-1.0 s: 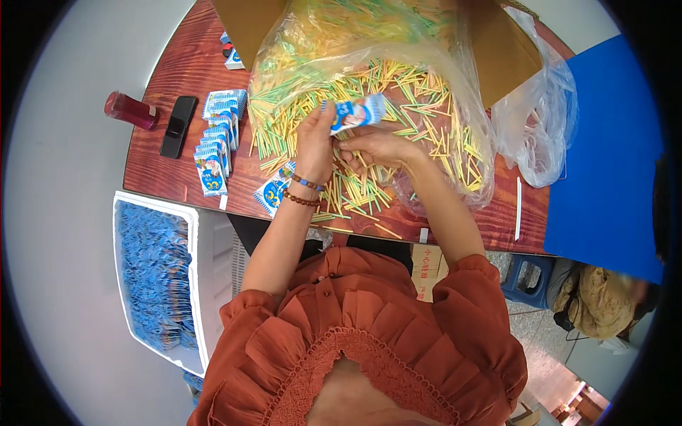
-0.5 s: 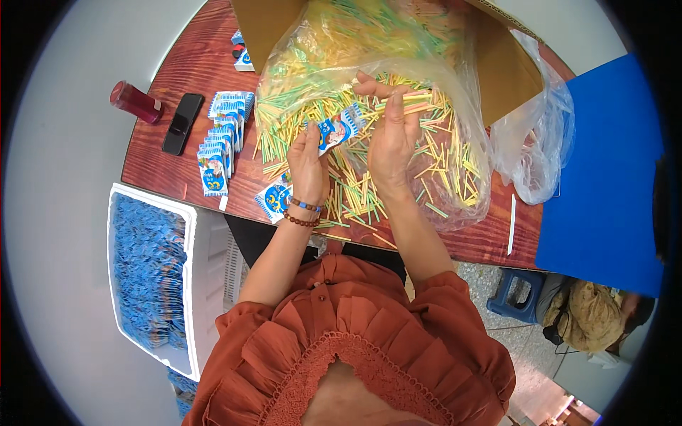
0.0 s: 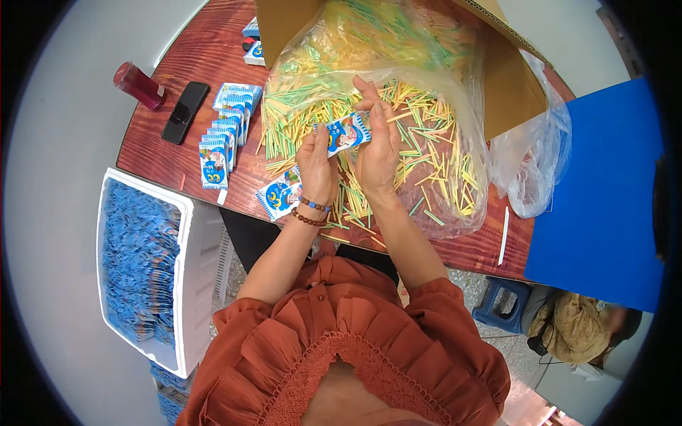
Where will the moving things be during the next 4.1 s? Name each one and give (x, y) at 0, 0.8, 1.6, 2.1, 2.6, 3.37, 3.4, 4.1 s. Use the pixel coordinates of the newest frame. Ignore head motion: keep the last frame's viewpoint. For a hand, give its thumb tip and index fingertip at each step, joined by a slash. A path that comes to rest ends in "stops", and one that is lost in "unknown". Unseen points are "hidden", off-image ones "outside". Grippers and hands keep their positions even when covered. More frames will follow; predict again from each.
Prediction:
blue and white candy packet: (345, 133) (324, 126) (212, 168) (211, 169) (213, 176) stops
blue and white candy packet: (281, 195) (281, 195) (281, 195) (283, 183) (296, 164) (321, 159) (322, 161) (310, 163)
left hand: (320, 124)/(334, 128) (300, 126)/(313, 119) (220, 182)/(212, 176) (224, 182)/(213, 175) (288, 158)/(288, 153) (298, 151)/(308, 153) (298, 151)/(310, 153) (284, 154)/(298, 162)
right hand: (382, 108)/(357, 100) (341, 116)/(343, 101) (252, 155)/(259, 143) (301, 168)/(301, 163) (315, 156)/(319, 162) (355, 163)/(348, 151) (352, 165)/(345, 155) (358, 115)/(366, 99)

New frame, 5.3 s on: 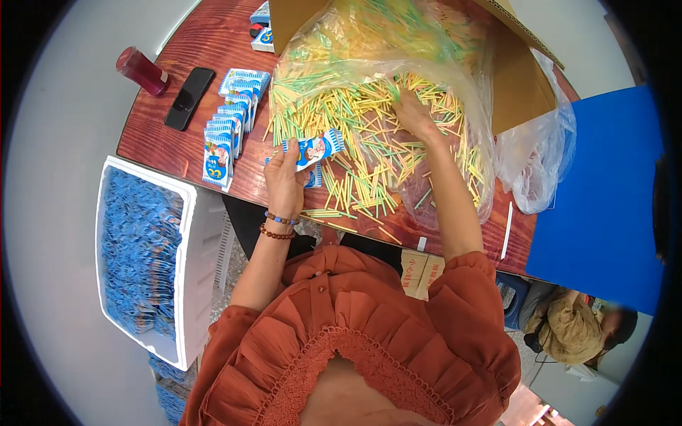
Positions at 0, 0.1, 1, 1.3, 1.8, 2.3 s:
blue and white candy packet: (314, 150) (316, 149) (326, 141) (336, 134) (338, 132) (335, 126)
bunch of green and yellow candy sticks: (395, 91) (401, 87) (410, 96) (407, 101) (389, 104) hidden
left hand: (292, 143)/(303, 146) (294, 143)/(306, 147) (304, 136)/(319, 141) (312, 128)/(329, 133) (315, 126)/(332, 126) (313, 120)/(329, 115)
right hand: (394, 101)/(398, 95) (398, 101)/(406, 92) (410, 89)/(400, 91) (407, 93)/(389, 91) (380, 102)/(366, 82) (371, 105)/(360, 80)

